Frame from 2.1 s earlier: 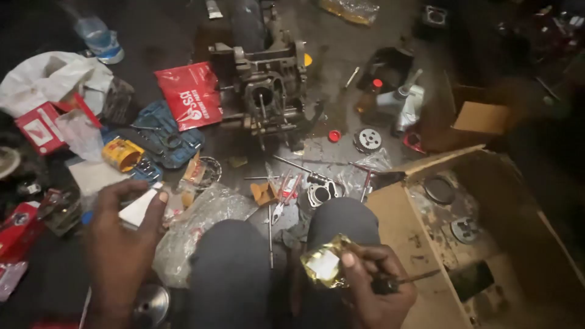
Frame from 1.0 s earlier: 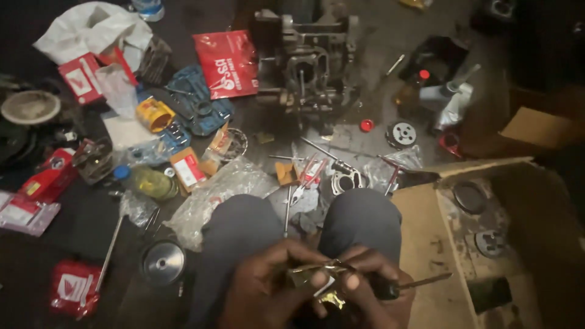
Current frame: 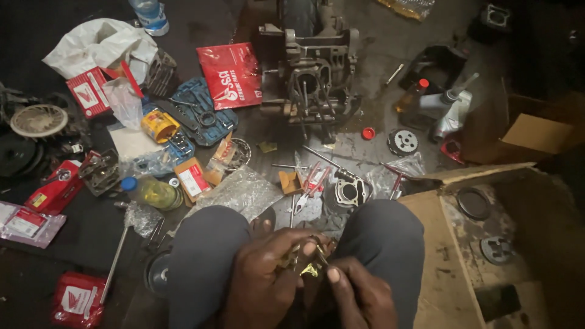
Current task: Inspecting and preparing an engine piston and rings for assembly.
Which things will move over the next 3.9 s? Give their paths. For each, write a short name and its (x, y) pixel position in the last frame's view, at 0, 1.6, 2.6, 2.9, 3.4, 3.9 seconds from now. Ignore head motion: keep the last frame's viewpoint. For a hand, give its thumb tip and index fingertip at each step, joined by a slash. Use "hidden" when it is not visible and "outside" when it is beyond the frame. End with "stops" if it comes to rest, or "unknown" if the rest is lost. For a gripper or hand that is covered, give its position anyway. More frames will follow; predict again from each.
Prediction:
gold foil packet with white label: (309, 260) hidden (331, 264) (333, 269) (345, 275) (326, 274)
screwdriver with dark green handle: hidden hidden (410, 306) (402, 299) (386, 291) (388, 292)
left hand: (311, 247)/(315, 237) (298, 205)/(304, 205) (320, 263)/(326, 248) (321, 265)/(327, 243) (318, 266)/(323, 254) (314, 259)/(314, 251)
right hand: (336, 271)/(329, 279) (361, 313)/(355, 298) (363, 286)/(363, 277) (354, 285)/(357, 278) (349, 285)/(355, 284) (351, 291)/(350, 288)

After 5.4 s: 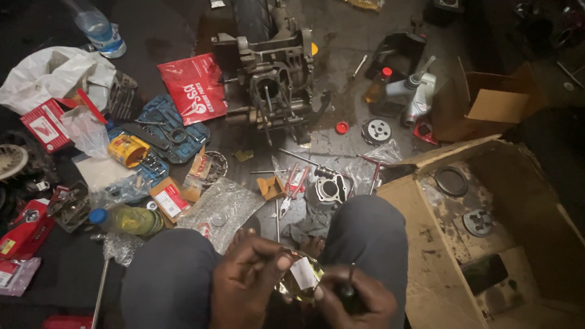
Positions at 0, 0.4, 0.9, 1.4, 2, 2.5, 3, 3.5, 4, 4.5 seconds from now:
gold foil packet with white label: (301, 276) (311, 275) (177, 201) (208, 234) stops
screwdriver with dark green handle: (348, 287) (362, 283) hidden hidden hidden hidden hidden hidden hidden (229, 187)
thin metal piston rings: hidden hidden (320, 261) (315, 278) (233, 311) (163, 307) (181, 273) (189, 256) (174, 257) (219, 322)
silver engine piston: hidden hidden hidden hidden hidden hidden hidden (216, 232) (228, 212) (336, 294)
left hand: (286, 260)/(285, 259) (286, 265)/(284, 260) (157, 210)/(152, 200) (209, 311)/(203, 277) (185, 320)/(184, 312) (138, 315)/(147, 303) (170, 275)/(176, 271) (182, 257)/(185, 251) (159, 264)/(171, 257) (198, 321)/(200, 304)
right hand: (321, 289)/(322, 282) (335, 288)/(333, 283) (350, 272)/(337, 269) (341, 277)/(336, 275) (283, 299)/(281, 292) (251, 298)/(250, 290) (293, 225)/(303, 216) (239, 219)/(237, 213) (222, 223)/(216, 200) (338, 320)/(313, 274)

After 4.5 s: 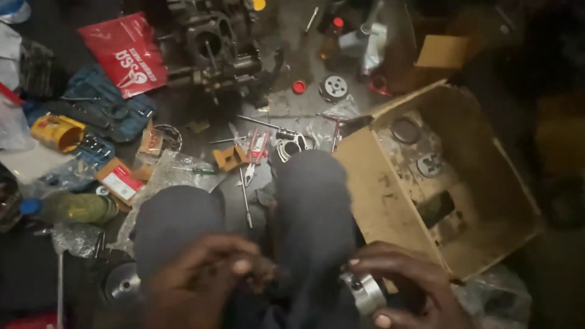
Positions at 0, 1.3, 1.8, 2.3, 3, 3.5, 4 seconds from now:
thin metal piston rings: (262, 271) (358, 274) (354, 260) (329, 224) (330, 219) (311, 207) (312, 220)
silver engine piston: (365, 292) (434, 295) (407, 270) (378, 272) (366, 259) (359, 268) (353, 269)
left hand: (247, 263)/(251, 251) (349, 260)/(357, 254) (354, 250)/(363, 247) (323, 220)/(339, 215) (325, 226)/(330, 208) (298, 199)/(302, 182) (315, 216)/(310, 188)
right hand: (369, 313)/(357, 265) (457, 328)/(455, 270) (434, 278)/(406, 258) (349, 256)/(354, 246) (349, 231)/(356, 220) (344, 239)/(349, 229) (333, 244)/(337, 235)

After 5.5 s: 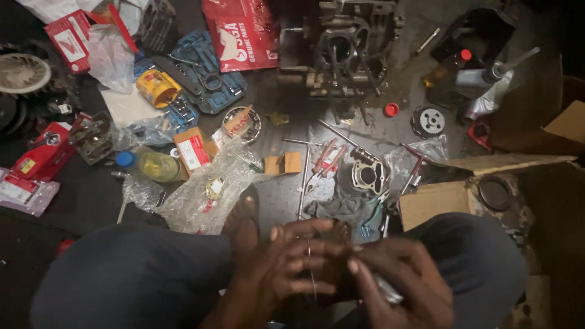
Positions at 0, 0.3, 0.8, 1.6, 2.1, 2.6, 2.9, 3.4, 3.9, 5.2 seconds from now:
thin metal piston rings: (311, 267) (310, 256) (310, 255) (314, 255) (317, 264) (340, 251) (343, 243) (333, 249) (365, 230) (337, 247)
silver engine piston: (384, 286) (347, 283) (358, 278) (353, 282) (374, 283) (390, 269) (385, 258) (339, 264) (330, 249) (320, 241)
left hand: (282, 221)/(325, 230) (277, 230)/(323, 226) (286, 233)/(326, 231) (287, 235)/(333, 232) (287, 238)/(328, 232) (315, 259)/(340, 245) (327, 269)/(336, 235) (331, 268)/(338, 240) (318, 254)/(329, 242) (324, 266)/(319, 239)
right hand: (351, 264)/(358, 251) (318, 272)/(319, 249) (324, 268)/(324, 254) (326, 267)/(325, 253) (341, 259)/(345, 244) (359, 250)/(364, 236) (357, 243)/(356, 233) (342, 256)/(337, 245) (392, 248)/(385, 235) (347, 263)/(350, 251)

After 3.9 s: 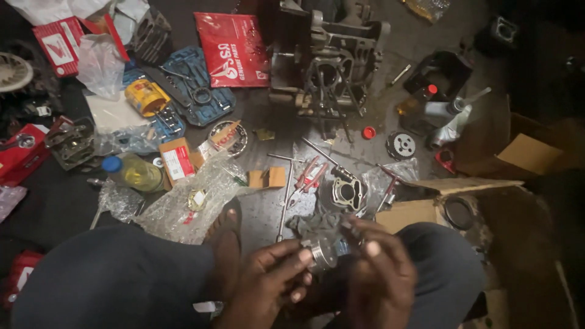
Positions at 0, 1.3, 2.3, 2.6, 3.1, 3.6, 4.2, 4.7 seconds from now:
thin metal piston rings: (352, 236) (326, 251) (320, 261) (318, 260) (373, 255) (336, 242) (343, 248) (347, 231)
silver engine piston: (318, 255) (310, 246) (310, 249) (308, 249) (317, 255) (322, 272) (325, 259) (310, 244)
left hand: (307, 260)/(317, 249) (314, 270)/(309, 245) (299, 274)/(306, 258) (301, 274)/(308, 252) (308, 278)/(317, 251) (306, 268)/(319, 263) (305, 282)/(309, 256) (304, 270)/(307, 250)
right hand: (376, 252)/(370, 241) (335, 267)/(339, 255) (329, 298)/(325, 275) (324, 299)/(325, 273) (379, 278)/(391, 263) (318, 293)/(351, 257) (330, 277)/(360, 251) (341, 266)/(357, 247)

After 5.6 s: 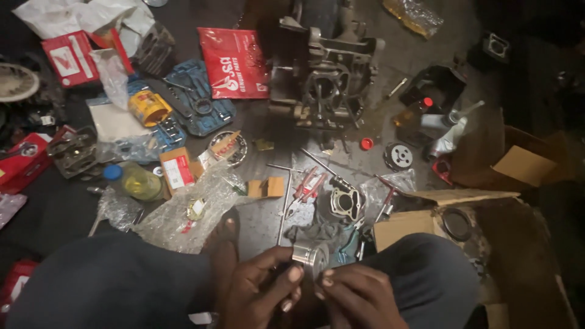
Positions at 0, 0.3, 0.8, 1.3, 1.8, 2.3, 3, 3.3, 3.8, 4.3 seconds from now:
thin metal piston rings: (321, 269) (320, 267) (318, 267) (319, 263) (316, 260) (316, 262) (329, 280) (333, 285) (343, 301) (341, 302)
silver engine piston: (310, 259) (307, 258) (306, 256) (306, 256) (302, 252) (303, 256) (319, 280) (324, 283) (335, 298) (334, 299)
left hand: (297, 273)/(304, 263) (295, 272)/(303, 263) (298, 272)/(303, 263) (298, 272)/(305, 262) (298, 273)/(302, 258) (298, 274)/(303, 262) (310, 299)/(317, 281) (311, 305)/(316, 287) (318, 322)/(328, 305) (317, 322)/(325, 306)
right hand: (325, 293)/(329, 283) (328, 296)/(329, 276) (322, 290)/(323, 283) (316, 285)/(322, 279) (311, 299)/(317, 280) (313, 299)/(314, 282) (343, 272)/(344, 264) (348, 273)/(346, 265) (348, 284)/(346, 278) (351, 285)/(345, 279)

